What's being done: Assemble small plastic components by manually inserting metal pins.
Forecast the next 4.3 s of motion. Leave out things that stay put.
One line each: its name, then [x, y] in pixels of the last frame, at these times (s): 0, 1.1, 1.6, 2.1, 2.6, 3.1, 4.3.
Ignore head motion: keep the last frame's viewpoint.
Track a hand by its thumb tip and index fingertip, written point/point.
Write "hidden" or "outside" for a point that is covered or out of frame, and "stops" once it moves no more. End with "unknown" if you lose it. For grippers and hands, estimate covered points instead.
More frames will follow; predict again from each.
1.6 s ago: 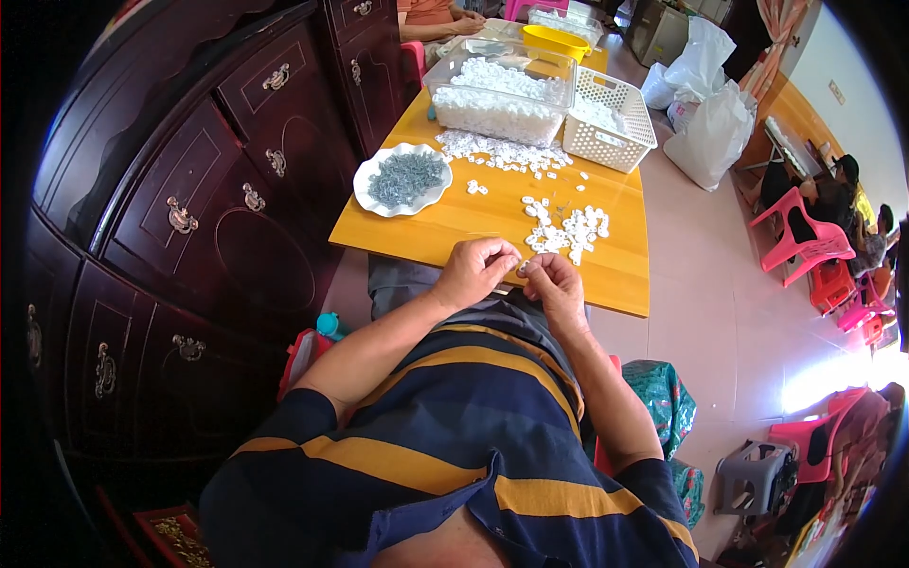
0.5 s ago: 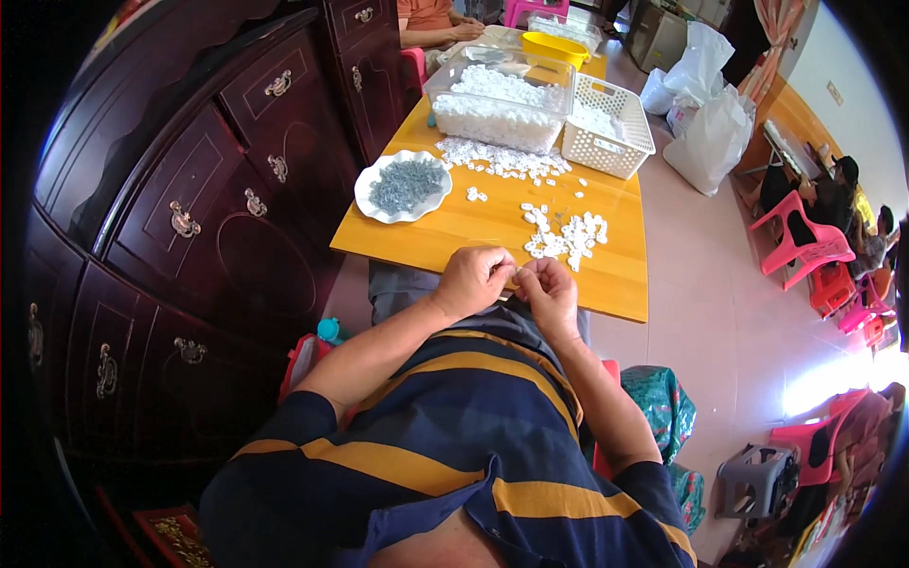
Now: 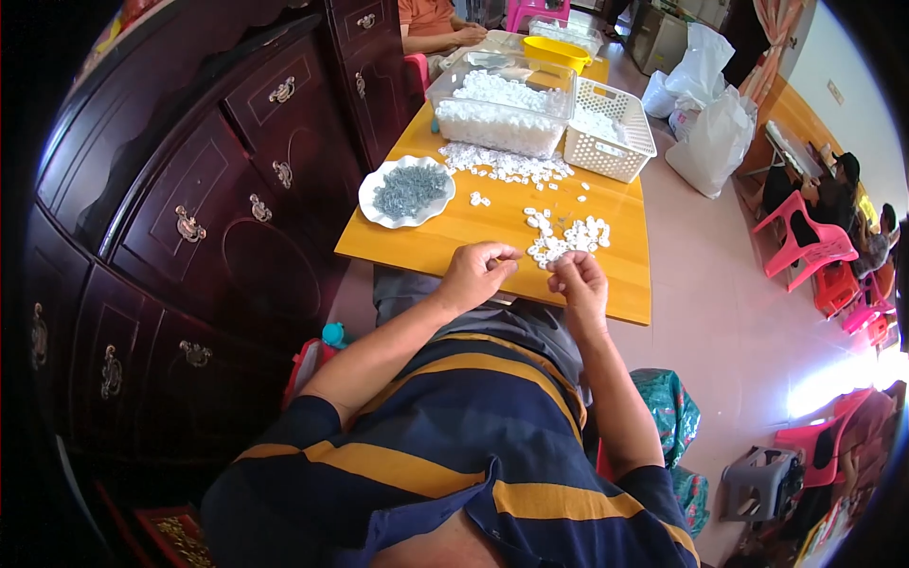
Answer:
white plastic button base: [552, 266] hidden hidden hidden hidden [542, 267] [534, 272]
white plastic disc with hole: hidden [563, 298] [563, 304] [564, 313] [550, 281] [527, 246] [529, 253]
left hand: [517, 265]/[519, 258] [555, 299]/[553, 294] [560, 305]/[568, 302] [558, 316]/[567, 307] [550, 284]/[560, 275] [526, 256]/[529, 239] [525, 261]/[534, 245]
right hand: [561, 259]/[560, 261] [579, 254]/[576, 254] [574, 256]/[565, 256] [574, 255]/[564, 256] [575, 254]/[570, 254] [557, 259]/[553, 261] [546, 264]/[543, 265]

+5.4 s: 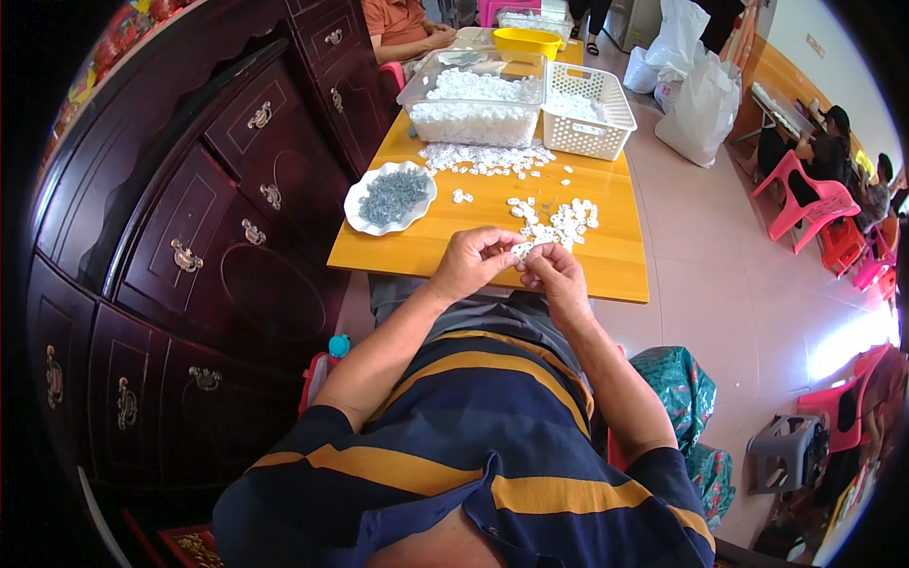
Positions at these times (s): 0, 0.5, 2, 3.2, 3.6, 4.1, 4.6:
white plastic button base: [521, 266] [520, 260] [516, 261] hidden hidden [606, 248] [598, 249]
small metal pin: hidden hidden hidden hidden hidden [546, 207] [531, 261]
left hand: [516, 257]/[522, 242] [519, 261]/[525, 249] [524, 266]/[524, 249] [539, 208]/[533, 209] [536, 209]/[532, 210] [536, 206]/[533, 210] [529, 256]/[528, 259]
right hand: [531, 254]/[530, 256] [527, 257]/[521, 258] [530, 253]/[517, 266] [595, 242]/[599, 249] [586, 242]/[591, 246] [592, 235]/[595, 234] [538, 251]/[534, 264]

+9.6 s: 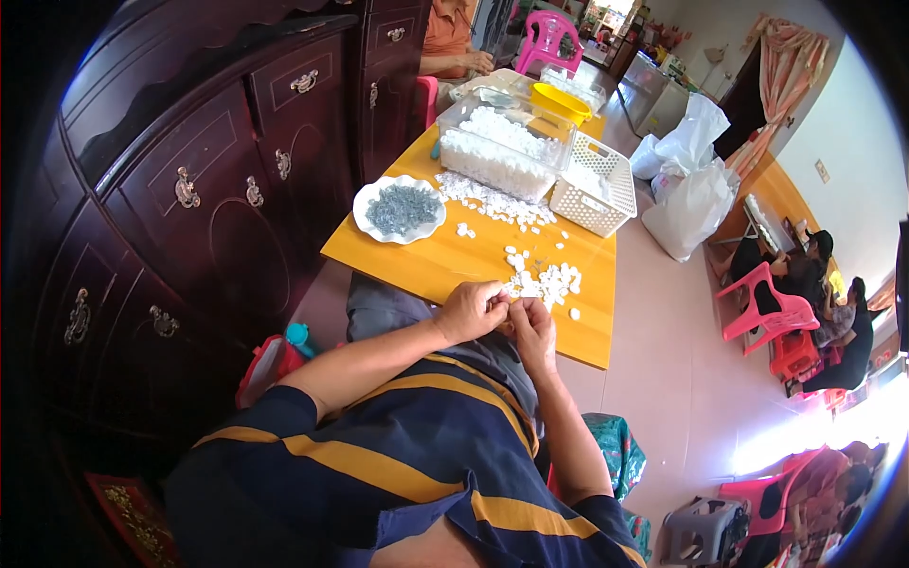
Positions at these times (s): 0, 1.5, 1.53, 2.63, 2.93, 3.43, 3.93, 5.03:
left hand: [506, 303]/[504, 301] [483, 269]/[484, 283] [484, 269]/[485, 282] [488, 271]/[486, 282] [487, 272]/[487, 283] [489, 271]/[488, 282] [493, 278]/[490, 286] [508, 304]/[507, 302]
right hand: [516, 302]/[509, 311] [502, 309]/[507, 305] [498, 309]/[502, 306] [561, 302]/[565, 302] [553, 305]/[560, 307] [554, 310]/[559, 312] [555, 302]/[558, 301] [513, 307]/[514, 311]

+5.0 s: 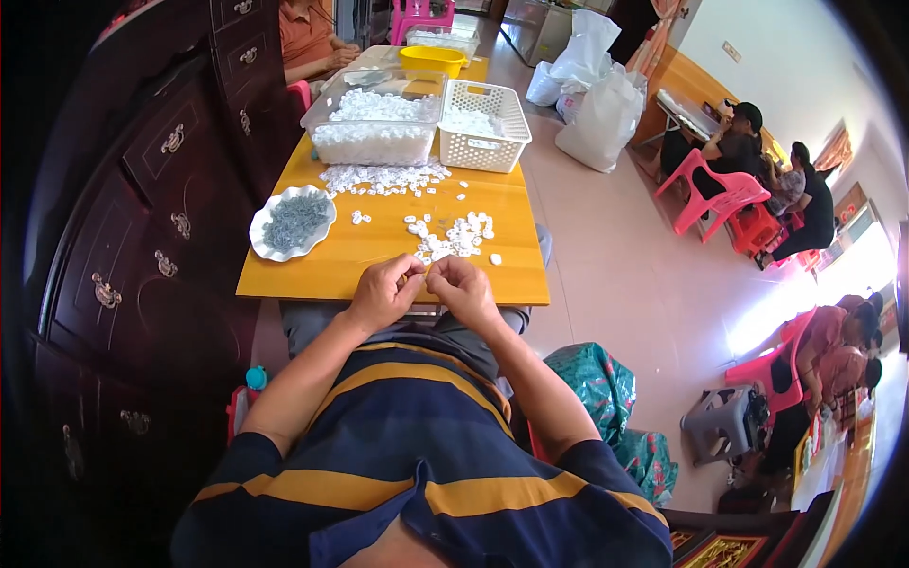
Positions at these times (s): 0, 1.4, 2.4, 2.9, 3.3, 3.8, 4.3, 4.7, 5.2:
white plastic button base: hidden [430, 279] [427, 284] [426, 286] [425, 287] [440, 269] [445, 267] [444, 269] [427, 281]
white plastic disc with hole: hidden hidden hidden hidden hidden hidden [417, 240] [395, 250] [410, 266]
left hand: [421, 277]/[419, 274] [417, 272]/[413, 273] [417, 276]/[415, 275] [420, 277]/[416, 276] [418, 278]/[416, 276] [411, 253]/[409, 250] [416, 248]/[412, 249] [395, 253]/[397, 247] [410, 274]/[414, 261]
right hand: [429, 277]/[432, 280] [435, 273]/[435, 266] [431, 278]/[431, 275] [429, 281]/[430, 280] [426, 280]/[426, 280] [446, 266]/[444, 261] [452, 261]/[450, 257] [451, 262]/[448, 259] [432, 273]/[430, 271]

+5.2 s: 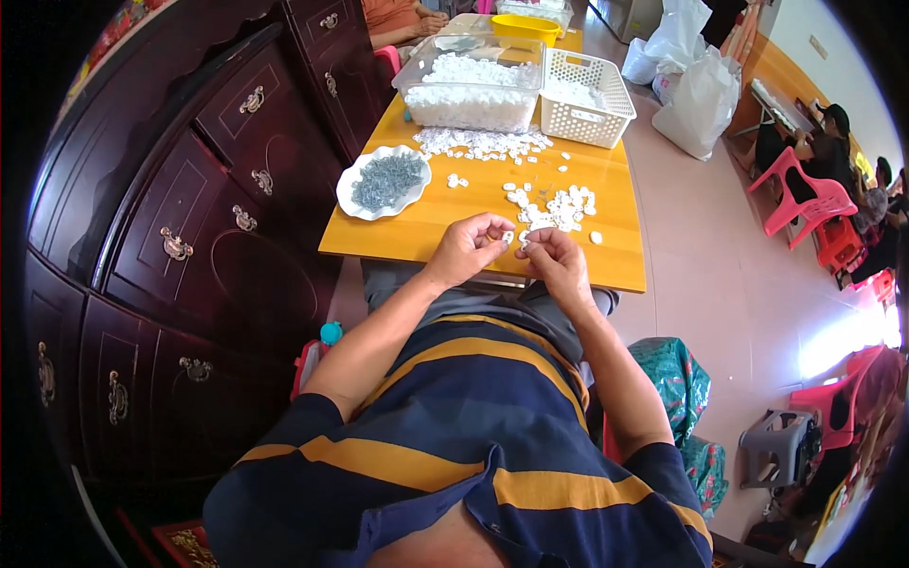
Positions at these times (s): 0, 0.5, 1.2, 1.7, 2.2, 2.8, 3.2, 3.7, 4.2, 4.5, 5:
left hand: [506, 244]/[511, 230] [510, 248]/[516, 234] [511, 249]/[517, 236] [507, 241]/[505, 237] [538, 283]/[535, 278] [499, 236]/[504, 223] [505, 244]/[511, 229] [507, 246]/[513, 233] [511, 254]/[517, 240] [511, 257]/[518, 241] [516, 258]/[517, 234]
right hand: [529, 245]/[527, 242] [528, 247]/[524, 244] [528, 247]/[524, 246] [535, 241]/[532, 237] [543, 234]/[542, 231] [535, 238]/[533, 235] [526, 242]/[522, 239] [524, 245]/[521, 242] [519, 250]/[516, 246] [518, 249]/[512, 252] [524, 244]/[516, 247]

